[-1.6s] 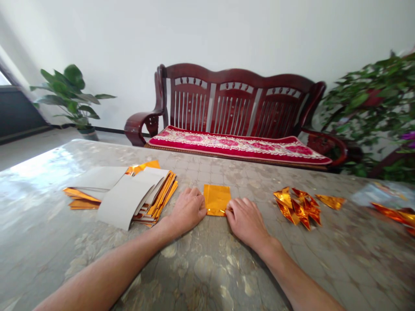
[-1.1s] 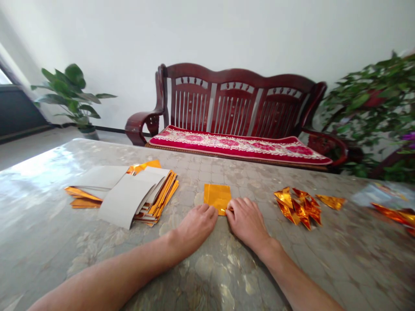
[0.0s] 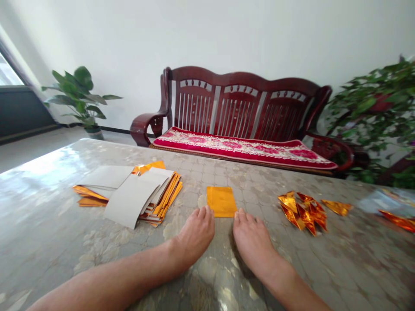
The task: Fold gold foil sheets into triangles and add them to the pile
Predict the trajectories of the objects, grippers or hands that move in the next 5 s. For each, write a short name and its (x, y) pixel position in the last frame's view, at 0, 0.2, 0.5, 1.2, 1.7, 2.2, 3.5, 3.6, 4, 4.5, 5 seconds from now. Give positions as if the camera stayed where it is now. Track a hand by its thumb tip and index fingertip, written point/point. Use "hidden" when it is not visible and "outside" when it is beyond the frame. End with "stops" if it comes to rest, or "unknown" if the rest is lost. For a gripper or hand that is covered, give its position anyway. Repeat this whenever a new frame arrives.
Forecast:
gold foil sheet with white backing: (221, 201) (221, 199) (220, 203) (211, 216) (221, 209) (227, 204) (221, 204) stops
left hand: (208, 225)/(213, 216) (211, 225)/(216, 224) (214, 231)/(219, 230) (223, 216)/(231, 197) (218, 207)/(218, 210) (218, 211)/(218, 211) (213, 208)/(210, 213) (212, 208)/(210, 213) (213, 208)/(208, 211) (213, 208)/(207, 210) (210, 206)/(206, 210)
right hand: (244, 225)/(234, 215) (242, 213)/(237, 208) (240, 206)/(239, 203) (233, 210)/(230, 201) (234, 211)/(230, 207) (236, 209)/(231, 211) (229, 211)/(227, 213) stops

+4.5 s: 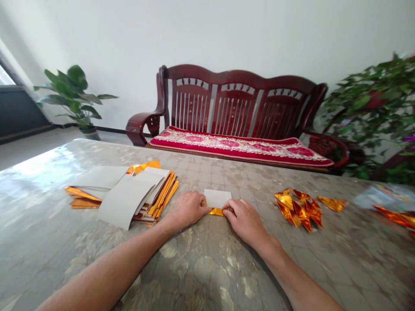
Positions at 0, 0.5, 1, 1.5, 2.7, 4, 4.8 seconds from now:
gold foil sheet with white backing: (217, 202) (217, 202) (217, 202) (217, 203) (218, 203) (214, 225) (219, 215)
left hand: (209, 207)/(203, 210) (206, 205)/(202, 209) (205, 206)/(201, 207) (205, 207)/(202, 208) (205, 225)/(207, 221) (205, 208)/(216, 207) (215, 223)/(218, 219)
right hand: (226, 209)/(225, 212) (226, 210)/(225, 212) (225, 210)/(225, 212) (225, 211)/(224, 208) (235, 223)/(230, 218) (223, 221)/(208, 216) (226, 218)/(224, 217)

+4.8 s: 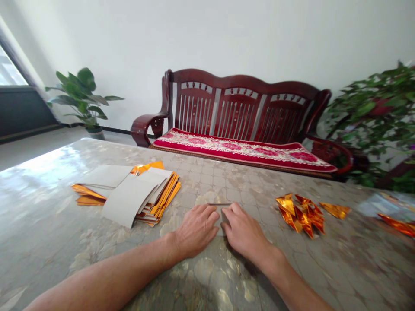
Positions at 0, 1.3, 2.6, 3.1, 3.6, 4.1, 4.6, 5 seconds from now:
gold foil sheet with white backing: (220, 217) (221, 210) (220, 209) (219, 209) (220, 209) (220, 208) (221, 208) (223, 208)
left hand: (216, 225)/(219, 221) (213, 212)/(211, 214) (206, 209)/(211, 210) (205, 206)/(209, 207) (207, 206)/(208, 207) (208, 207)/(207, 209) (214, 215)/(209, 215) (215, 212)/(214, 213)
right hand: (227, 220)/(225, 219) (235, 209)/(234, 214) (233, 207)/(231, 210) stops

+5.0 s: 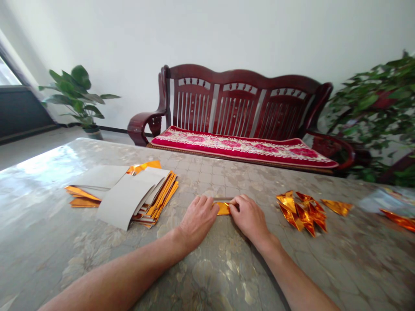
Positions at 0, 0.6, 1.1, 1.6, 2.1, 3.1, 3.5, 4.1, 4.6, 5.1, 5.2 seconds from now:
left hand: (214, 212)/(213, 212) (216, 221)/(221, 214) (216, 221)/(223, 213) (217, 222)/(224, 212) (205, 222)/(214, 212) (205, 214)/(212, 218) (212, 215)/(212, 216) (198, 209)/(214, 206) (209, 208)/(214, 211) (205, 206)/(215, 207) (206, 206)/(215, 207)
right hand: (234, 204)/(232, 209) (234, 203)/(233, 208) (235, 204)/(236, 207) (229, 206)/(232, 206) (233, 206)/(239, 204) (224, 215)/(223, 219) (224, 210)/(226, 216) (221, 212)/(222, 215) (223, 208)/(224, 215) stops

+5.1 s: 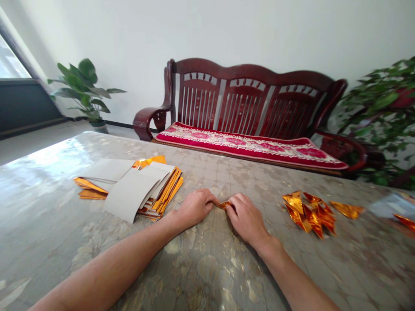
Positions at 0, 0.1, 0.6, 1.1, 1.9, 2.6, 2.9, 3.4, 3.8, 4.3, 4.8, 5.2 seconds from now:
left hand: (210, 203)/(220, 205) (210, 203)/(220, 204) (211, 201)/(219, 203) (210, 202)/(216, 204) (215, 200)/(214, 203) (215, 200)/(212, 202) (208, 198)/(212, 201) (211, 201)/(216, 203) (209, 202)/(214, 204) stops

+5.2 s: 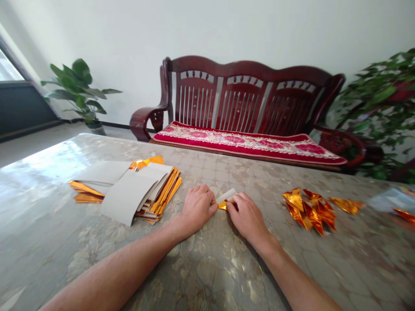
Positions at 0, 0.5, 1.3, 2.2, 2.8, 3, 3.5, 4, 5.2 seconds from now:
gold foil sheet with white backing: (224, 201) (223, 201) (227, 202) (232, 215) (231, 217) (231, 217) (231, 222) stops
left hand: (213, 203)/(212, 204) (213, 202)/(212, 204) (219, 207)/(227, 206) (230, 230)/(229, 229) (230, 229)/(229, 219) (229, 229)/(229, 216) stops
right hand: (231, 202)/(231, 209) (230, 202)/(231, 208) (235, 203)/(235, 204) (239, 203)/(240, 204) (235, 206)/(232, 204) (235, 207)/(231, 206) (233, 209)/(229, 209) (235, 207)/(229, 206) (234, 209)/(230, 212)

